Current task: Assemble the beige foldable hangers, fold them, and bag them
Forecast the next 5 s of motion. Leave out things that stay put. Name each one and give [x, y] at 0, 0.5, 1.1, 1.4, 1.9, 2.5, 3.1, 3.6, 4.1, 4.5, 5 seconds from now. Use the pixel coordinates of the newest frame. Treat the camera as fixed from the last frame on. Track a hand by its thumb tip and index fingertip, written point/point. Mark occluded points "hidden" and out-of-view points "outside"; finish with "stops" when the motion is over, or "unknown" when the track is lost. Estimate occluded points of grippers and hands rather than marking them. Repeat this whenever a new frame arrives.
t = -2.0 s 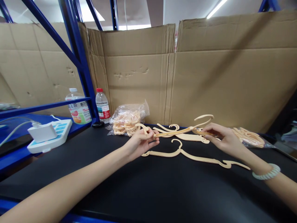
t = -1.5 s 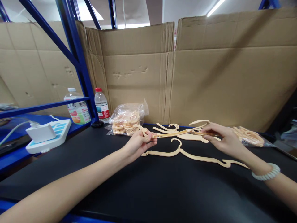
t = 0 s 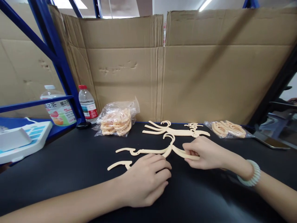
small beige hanger end piece: [122, 164] [126, 156] [130, 150] stops
small beige hanger end piece: [193, 126] [193, 126] [193, 126] [193, 126] [193, 126] [193, 126] [193, 126] [193, 126] [193, 126] [196, 125] [197, 118]
left hand: [167, 184]/[172, 181] [166, 178]/[168, 171] [166, 177]/[168, 167] [165, 176]/[168, 167] [166, 179]/[171, 168] [166, 175]/[171, 167] stops
right hand: [189, 158]/[195, 158] [191, 160]/[190, 152] [191, 153]/[191, 149] [190, 152]/[190, 149] [192, 151]/[190, 149] [192, 152]/[191, 149] [192, 151]/[191, 149] [191, 138]/[190, 137] [207, 128]/[198, 129] [203, 129]/[193, 131] [201, 122]/[193, 118]

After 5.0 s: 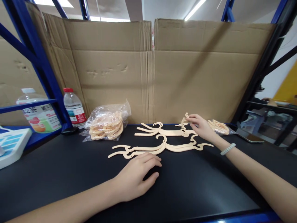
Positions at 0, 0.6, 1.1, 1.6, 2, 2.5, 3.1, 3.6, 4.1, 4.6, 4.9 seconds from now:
beige foldable hanger: [160, 131] [160, 131] [160, 131] [160, 132] [160, 125] [167, 123] [167, 123] [166, 124] [162, 126] [171, 128] [171, 130]
small beige hanger end piece: [185, 120] [146, 143] [138, 142] [134, 138] [119, 127] [124, 126] [126, 128] [124, 129] [119, 132] [123, 140] [125, 144]
left hand: [156, 175]/[163, 169] [154, 151]/[154, 150] [146, 145]/[142, 150] [143, 141]/[139, 144] [133, 130]/[130, 130] [132, 129]/[130, 132] [134, 133]/[131, 136] [133, 134]/[128, 136] [130, 139]/[126, 137] [139, 141]/[135, 142] [158, 167]/[157, 167]
right hand: [190, 123]/[183, 120] [164, 167]/[151, 150] [173, 141]/[167, 139] [179, 136]/[178, 137] [182, 131]/[182, 132] [184, 129]/[183, 130] [185, 128]/[183, 129] [184, 128]/[182, 129] [183, 131]/[180, 132] [176, 138]/[176, 138] [175, 139]/[174, 137]

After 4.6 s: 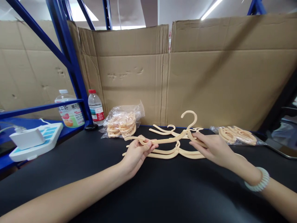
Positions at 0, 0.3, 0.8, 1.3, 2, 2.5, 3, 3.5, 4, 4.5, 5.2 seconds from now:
beige foldable hanger: [187, 131] [186, 133] [180, 153] [180, 150] stops
small beige hanger end piece: [138, 139] [139, 143] [131, 162] [135, 152] stops
small beige hanger end piece: [200, 131] [200, 131] [200, 131] [200, 131] [200, 131] [200, 131] [200, 131] [200, 131] [200, 131] [199, 130] [163, 153]
left hand: [153, 141]/[149, 142] [174, 171]/[173, 171] [175, 195]/[180, 187] [175, 195]/[179, 178] [174, 193]/[180, 176] [175, 195]/[184, 181] [175, 195]/[184, 182] [174, 192]/[184, 182] [172, 191]/[183, 183] [172, 193]/[181, 183] [170, 155]/[167, 161]
right hand: [193, 142]/[192, 142] [192, 144]/[190, 141] [189, 162]/[196, 162] [195, 159]/[188, 151] [196, 155]/[188, 148] [197, 181]/[192, 176] [198, 182]/[192, 176] [195, 169]/[192, 167] [199, 131]/[195, 132] [197, 129]/[195, 131] [171, 166]/[170, 168]

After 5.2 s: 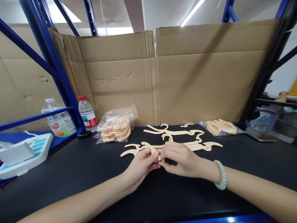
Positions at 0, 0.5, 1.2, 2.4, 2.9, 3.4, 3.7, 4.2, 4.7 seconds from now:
beige foldable hanger: [166, 132] [166, 132] [174, 122] [173, 132] [173, 129] [176, 125] [171, 143] [174, 148] [174, 147]
small beige hanger end piece: [152, 149] [144, 145] [128, 129] [133, 133] [130, 135] [134, 136] [129, 163] [130, 160] [132, 154]
left hand: [162, 152]/[159, 158] [158, 147]/[154, 154] [140, 130]/[137, 132] [143, 143]/[138, 140] [142, 140]/[139, 139] [168, 172]/[166, 172] [172, 199]/[179, 194] [168, 188]/[175, 176] [168, 189]/[175, 175]
right hand: [163, 161]/[163, 163] [177, 134]/[177, 135] [184, 129]/[182, 129] [186, 136]/[182, 135] [184, 140]/[179, 135] [186, 137]/[186, 137] [186, 152]/[188, 153] [191, 154]/[191, 155] [192, 152]/[192, 151]

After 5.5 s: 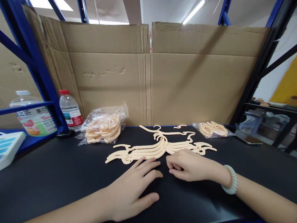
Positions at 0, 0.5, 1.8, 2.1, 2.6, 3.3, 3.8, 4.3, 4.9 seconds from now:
small beige hanger end piece: [179, 126] [179, 126] [179, 126] [179, 126] [179, 126] [179, 126] [175, 127] [157, 126] [121, 147]
left hand: [156, 198]/[165, 180] [156, 198]/[167, 180] [155, 199]/[166, 181] [156, 200]/[165, 181] [156, 198]/[165, 180] [155, 202]/[164, 182] [155, 203]/[164, 183] [155, 178]/[162, 165] [142, 146]/[139, 155]
right hand: [176, 171]/[175, 173] [180, 172]/[176, 171] [178, 170]/[176, 172] [179, 171]/[178, 172] [179, 171]/[178, 172] [183, 133]/[180, 134] [177, 127]/[173, 129] [164, 125]/[166, 125] [166, 133]/[163, 132]

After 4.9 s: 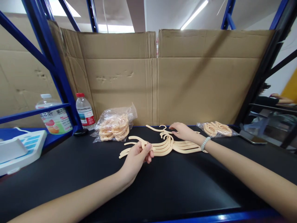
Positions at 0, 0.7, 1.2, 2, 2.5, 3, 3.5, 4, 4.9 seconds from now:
beige foldable hanger: [168, 140] [168, 140] [168, 140] [168, 140] [168, 140] [168, 140] [168, 140] [168, 140] [167, 131]
beige foldable hanger: [170, 142] [170, 142] [170, 142] [170, 142] [170, 142] [170, 142] [170, 142] [170, 142] [168, 133]
beige foldable hanger: [171, 145] [171, 145] [171, 145] [171, 145] [171, 145] [171, 145] [171, 145] [171, 145] [169, 134]
beige foldable hanger: [172, 147] [172, 147] [172, 147] [172, 147] [172, 147] [172, 147] [172, 147] [172, 147] [171, 136]
beige foldable hanger: [164, 131] [175, 122] [181, 126] [176, 133] [174, 126] [175, 133] [175, 147] [174, 144] [171, 138]
small beige hanger end piece: [141, 141] [121, 130] [134, 130] [134, 134] [129, 136] [137, 154] [136, 150] [138, 147] [138, 140]
left hand: [154, 142]/[150, 150] [141, 131]/[138, 132] [145, 136]/[141, 138] [143, 142]/[141, 143] [141, 139]/[140, 138] [174, 200]/[192, 194] [168, 187]/[175, 167] [167, 180]/[170, 154] [161, 160]/[159, 144]
right hand: [173, 132]/[169, 131] [187, 129]/[184, 129] [190, 132]/[186, 130] [188, 137]/[183, 135] [187, 137]/[181, 135] [188, 142]/[187, 144] [191, 154]/[191, 155] [176, 153]/[174, 141] [177, 142]/[173, 136]

